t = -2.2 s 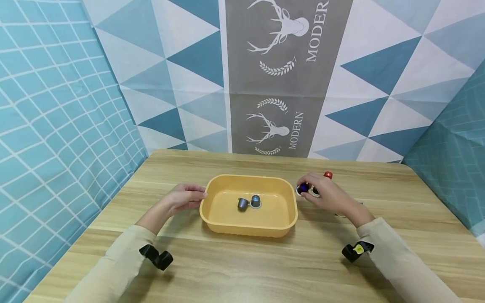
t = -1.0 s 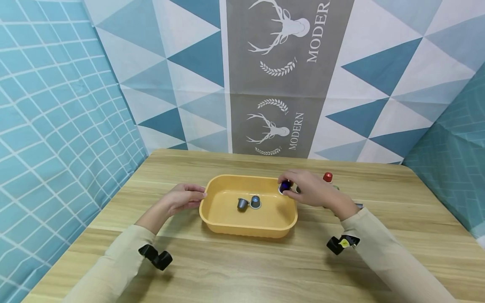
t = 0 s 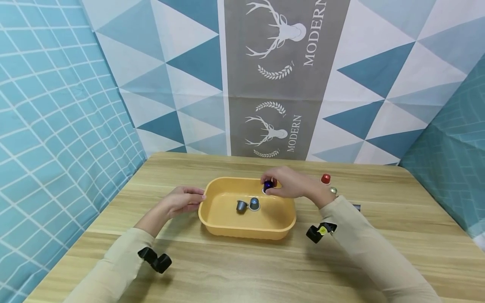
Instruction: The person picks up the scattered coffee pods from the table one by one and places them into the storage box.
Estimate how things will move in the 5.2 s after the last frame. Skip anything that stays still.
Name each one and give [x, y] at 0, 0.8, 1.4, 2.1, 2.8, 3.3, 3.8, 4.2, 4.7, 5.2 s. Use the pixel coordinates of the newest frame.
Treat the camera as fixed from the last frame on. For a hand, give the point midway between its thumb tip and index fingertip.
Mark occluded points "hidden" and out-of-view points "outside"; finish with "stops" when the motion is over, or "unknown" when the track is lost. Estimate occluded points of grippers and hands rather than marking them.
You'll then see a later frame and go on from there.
dark blue-purple coffee pod: [268, 186] [257, 184] [246, 187] [240, 195] [241, 200] [242, 206] stops
right hand: [259, 190] [248, 189] [238, 190] [233, 199] [234, 203] [235, 204] [238, 200] [246, 198] [253, 197] [262, 197]

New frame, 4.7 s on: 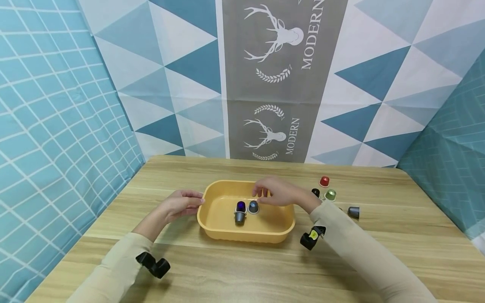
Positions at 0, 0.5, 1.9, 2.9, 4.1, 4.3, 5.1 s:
dark coffee pod with silver lid: [339, 212] [339, 212] [339, 212] [339, 212] [339, 215] [339, 215] [329, 218]
right hand: [252, 200] [261, 200] [297, 201] [327, 210] [332, 217] [332, 218] [322, 221]

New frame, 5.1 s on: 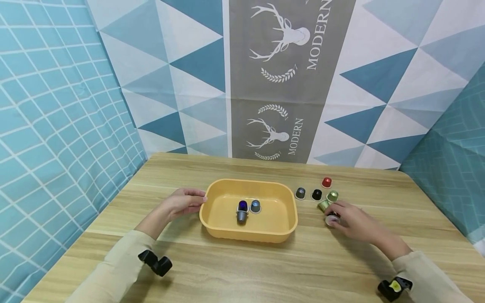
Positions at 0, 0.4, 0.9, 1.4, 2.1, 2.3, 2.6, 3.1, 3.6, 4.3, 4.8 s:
dark coffee pod with silver lid: [332, 219] [327, 214] [320, 210] [316, 205] [310, 201] [308, 201] [306, 198] [303, 195] [298, 194] [293, 192] [288, 191]
right hand: [324, 222] [318, 217] [313, 213] [308, 209] [302, 205] [301, 203] [299, 201] [296, 198] [291, 198] [285, 195] [280, 194]

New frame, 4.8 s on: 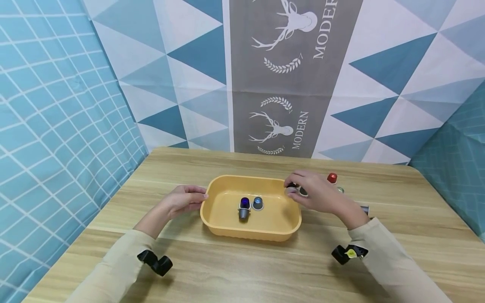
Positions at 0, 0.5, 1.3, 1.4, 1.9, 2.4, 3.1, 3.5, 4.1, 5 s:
dark coffee pod with silver lid: [292, 189] [286, 189] [276, 188] [274, 188] [268, 189] [260, 195] [253, 199] [252, 199] [251, 204] [251, 203]
right hand: [283, 193] [278, 192] [268, 192] [267, 192] [262, 193] [254, 199] [247, 202] [245, 200] [246, 200] [250, 199]

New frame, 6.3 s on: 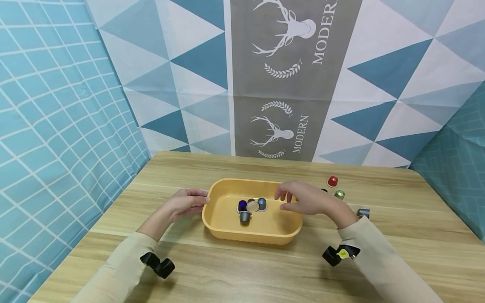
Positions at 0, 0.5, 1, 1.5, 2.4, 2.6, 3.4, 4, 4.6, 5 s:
right hand: [275, 206] [289, 204] [299, 205] [313, 205] [327, 205] [328, 205] [326, 209] [325, 211] [322, 210] [318, 209]

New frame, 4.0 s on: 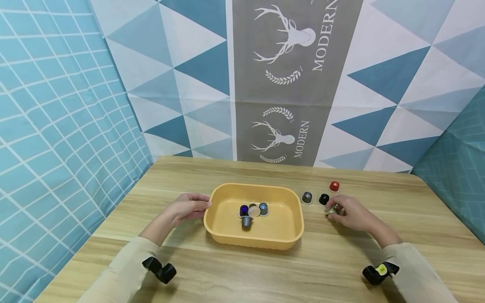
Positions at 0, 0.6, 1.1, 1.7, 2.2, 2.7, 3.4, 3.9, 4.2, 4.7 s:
light green coffee pod: [332, 210] [329, 210] [326, 210] [323, 208] [321, 206] [317, 206] [309, 202] [303, 199] [297, 197] [285, 195]
right hand: [326, 215] [323, 214] [320, 213] [317, 212] [316, 210] [311, 210] [303, 205] [295, 202] [289, 201] [276, 198]

